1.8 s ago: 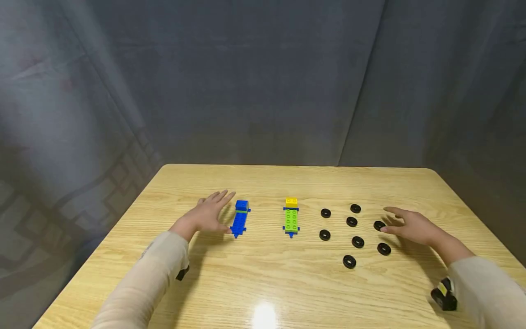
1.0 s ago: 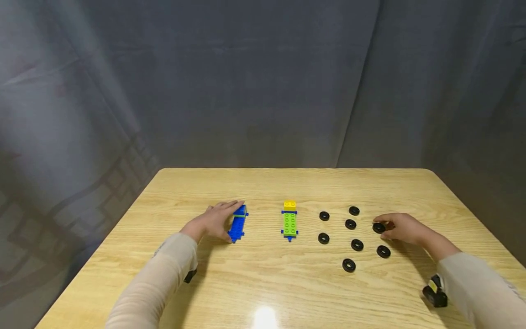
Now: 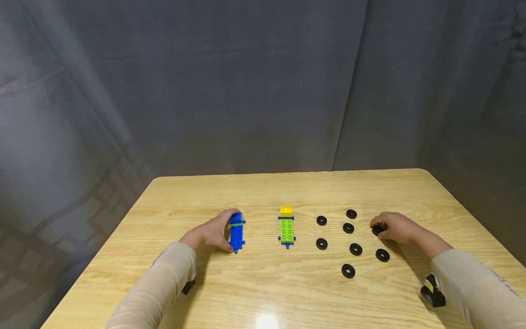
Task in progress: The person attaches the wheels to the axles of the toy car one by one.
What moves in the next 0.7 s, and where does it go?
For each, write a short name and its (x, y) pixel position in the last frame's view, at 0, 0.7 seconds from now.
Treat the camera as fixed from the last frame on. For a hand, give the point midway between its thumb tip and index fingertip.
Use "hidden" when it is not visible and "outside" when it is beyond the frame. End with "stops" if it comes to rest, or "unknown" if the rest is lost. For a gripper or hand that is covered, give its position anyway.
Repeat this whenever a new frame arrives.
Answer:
right hand: (380, 236) (381, 225)

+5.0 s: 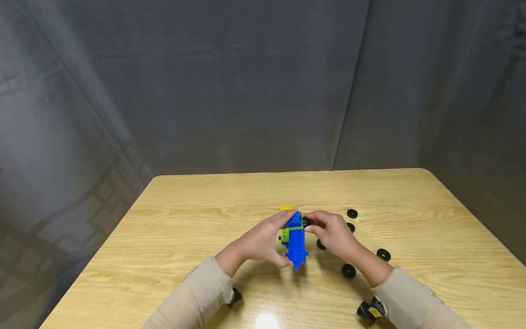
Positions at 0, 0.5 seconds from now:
blue toy car chassis: (296, 240) (288, 233)
left hand: (298, 238) (290, 231)

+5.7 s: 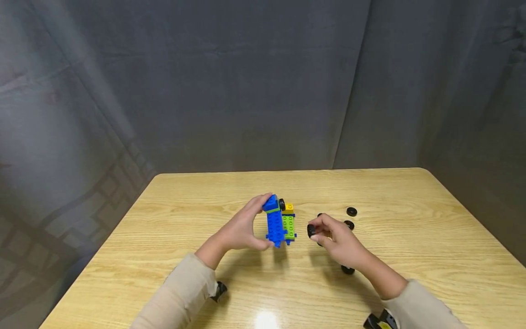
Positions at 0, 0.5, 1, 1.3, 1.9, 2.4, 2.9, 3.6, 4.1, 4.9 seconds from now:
blue toy car chassis: (275, 221) (280, 224) (282, 225) (282, 226) (281, 225) (281, 225) (283, 224) (282, 224) (283, 224) (284, 228)
black toy wheel: (311, 230) (304, 233) (298, 234) stops
left hand: (276, 220) (281, 222) (284, 223) (284, 224) (284, 224) (284, 224) (285, 223) (285, 222) (287, 223) (282, 212)
right hand: (314, 233) (307, 235) (301, 237) stops

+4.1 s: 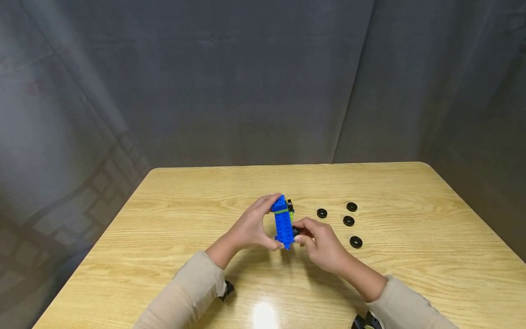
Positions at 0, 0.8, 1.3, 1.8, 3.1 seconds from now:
blue toy car chassis: (283, 222) (283, 226) (284, 231) (288, 233) (290, 241)
black toy wheel: (290, 206) (287, 206) (285, 210) (282, 213) (271, 234)
left hand: (286, 221) (281, 209) (278, 207) (276, 209) (286, 243)
right hand: (296, 235) (300, 237) (300, 241) (305, 234) (305, 222)

